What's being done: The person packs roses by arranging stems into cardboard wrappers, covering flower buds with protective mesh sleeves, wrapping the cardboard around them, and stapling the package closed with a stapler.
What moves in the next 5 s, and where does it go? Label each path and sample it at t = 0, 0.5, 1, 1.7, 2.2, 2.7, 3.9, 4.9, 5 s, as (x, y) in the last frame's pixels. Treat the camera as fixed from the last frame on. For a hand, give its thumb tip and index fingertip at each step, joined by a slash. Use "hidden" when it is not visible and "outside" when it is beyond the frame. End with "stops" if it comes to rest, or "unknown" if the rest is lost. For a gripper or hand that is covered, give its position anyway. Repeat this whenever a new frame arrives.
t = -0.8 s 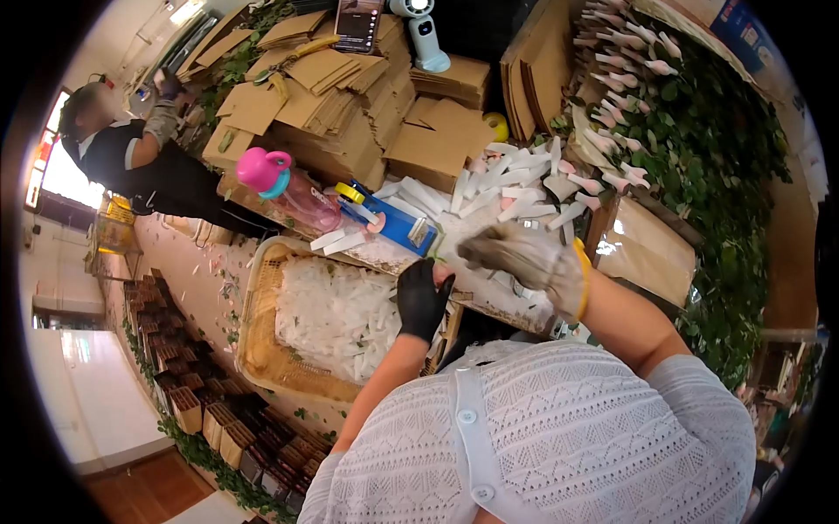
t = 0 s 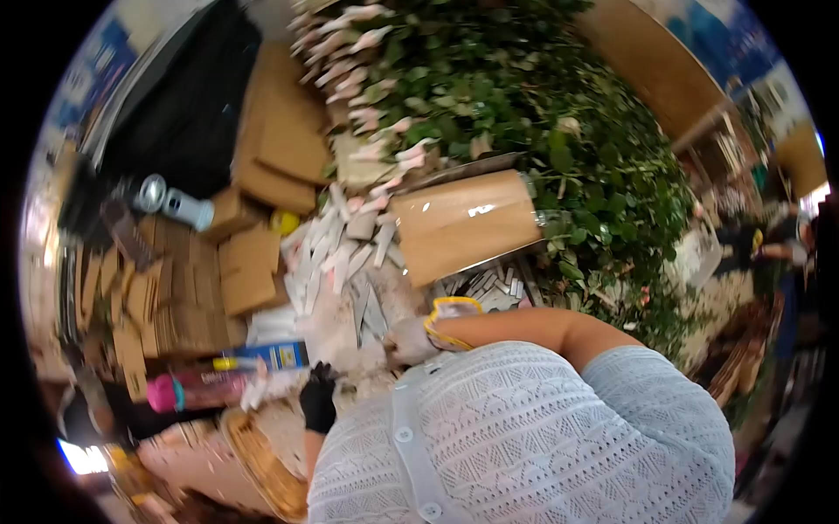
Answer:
pink rose bud: (450, 332) (541, 296) hidden hidden hidden hidden hidden hidden hidden
left hand: (330, 380)/(326, 365) (512, 152)/(511, 146) (514, 129)/(516, 128) (318, 369)/(306, 347) (281, 387)/(289, 378) (243, 383)/(240, 379) (244, 377)/(236, 374) (307, 401)/(307, 391) (339, 382)/(342, 376)
right hand: (393, 366)/(397, 358) (546, 245)/(536, 255) (541, 290)/(539, 290) (269, 354)/(280, 347) (306, 338)/(304, 328) (351, 351)/(348, 348) (339, 346)/(336, 343) (335, 352)/(337, 354) (326, 364)/(333, 363)

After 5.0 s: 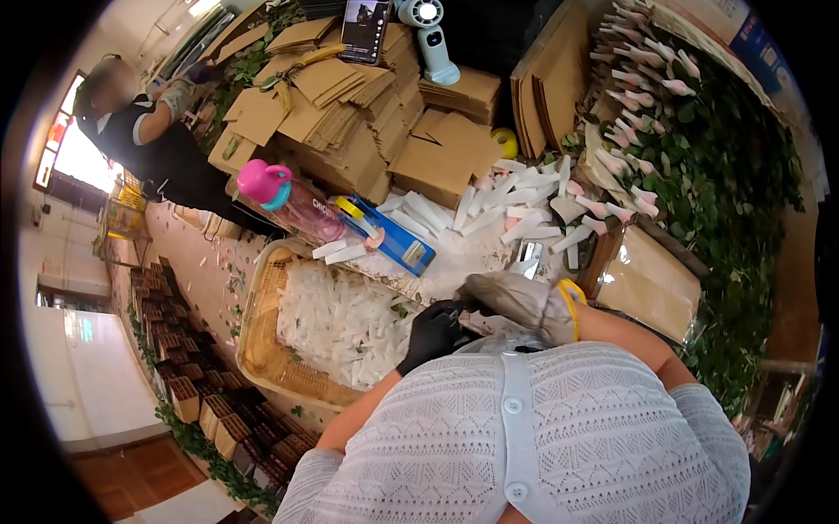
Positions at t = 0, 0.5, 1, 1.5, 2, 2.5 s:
left hand: (452, 315)/(458, 312) (412, 289)/(429, 276) (568, 265)/(591, 238) (615, 249)/(614, 204) (554, 228)/(552, 210) (616, 335)/(626, 318)
right hand: (471, 295)/(467, 297) (474, 309)/(480, 324) (630, 340)/(626, 353) (685, 326)/(687, 320) (608, 316)/(603, 297) (615, 302)/(620, 302)

